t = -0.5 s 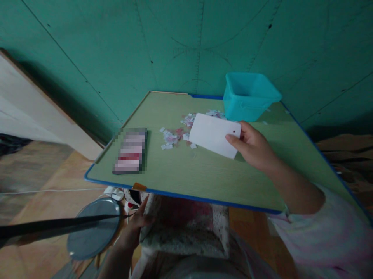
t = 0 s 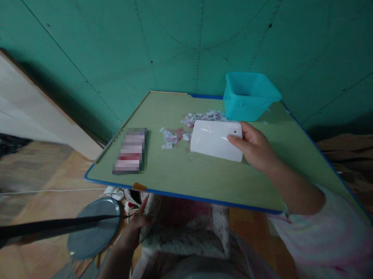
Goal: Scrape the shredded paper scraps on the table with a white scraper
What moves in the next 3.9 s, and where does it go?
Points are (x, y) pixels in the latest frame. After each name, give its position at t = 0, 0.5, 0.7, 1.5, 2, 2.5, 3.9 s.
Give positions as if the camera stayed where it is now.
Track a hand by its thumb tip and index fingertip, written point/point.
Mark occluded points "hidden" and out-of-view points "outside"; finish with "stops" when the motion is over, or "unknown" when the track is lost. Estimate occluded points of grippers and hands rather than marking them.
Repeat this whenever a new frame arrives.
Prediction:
white plastic scraper: (217, 140) (231, 136) (225, 134) (219, 134) (210, 138) (207, 144) (192, 165)
shredded paper scraps: (199, 119) (199, 126) (194, 126) (190, 124) (207, 116) (209, 120) (211, 129)
right hand: (227, 136)/(228, 133) (241, 130)/(245, 131) (237, 131)/(242, 132) (232, 132)/(234, 131) (220, 140)/(222, 135) (217, 139)/(217, 136) (205, 165)/(207, 162)

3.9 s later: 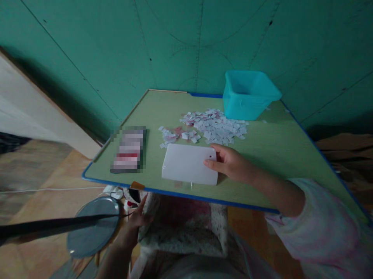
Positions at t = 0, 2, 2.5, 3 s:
white plastic scraper: (190, 164) (184, 173) (183, 174) (185, 170)
right hand: (203, 164)/(206, 161) (199, 173)/(198, 168) (198, 175)/(199, 171) (201, 169)/(204, 166)

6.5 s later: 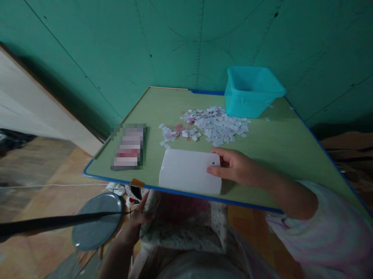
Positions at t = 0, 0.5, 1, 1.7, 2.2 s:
white plastic scraper: (191, 171) (216, 132) (215, 133) (208, 139) (216, 140)
shredded paper scraps: (212, 125) (189, 120) (190, 121) (207, 116) (209, 115)
right hand: (206, 171)/(210, 168) (228, 128)/(231, 128) (225, 131)/(229, 132) (220, 137)/(222, 136) (226, 134)/(229, 136)

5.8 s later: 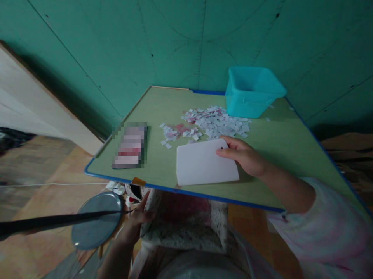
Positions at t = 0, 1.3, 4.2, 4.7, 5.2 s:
white plastic scraper: (206, 162) (205, 163) (216, 144) (213, 148) (209, 154)
right hand: (215, 152)/(214, 152) (213, 154)/(213, 152) (223, 130)/(222, 130) (220, 134)/(220, 136) (216, 139)/(215, 141)

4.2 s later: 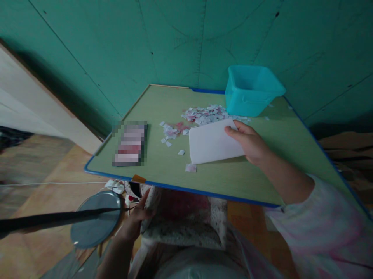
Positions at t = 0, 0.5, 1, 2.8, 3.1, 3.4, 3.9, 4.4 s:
white plastic scraper: (216, 142) (213, 145) (209, 151) (204, 158) (196, 166) (208, 154) (222, 138) (221, 134)
shredded paper scraps: (208, 117) (208, 117) (208, 117) (208, 117) (208, 117) (208, 117) (202, 117) (200, 118)
right hand: (223, 128)/(222, 128) (220, 132)/(220, 133) (216, 137)/(215, 139) (218, 157)/(220, 151) (207, 170)/(210, 168) (216, 159)/(221, 164) (228, 142)/(235, 149) (228, 141)/(231, 147)

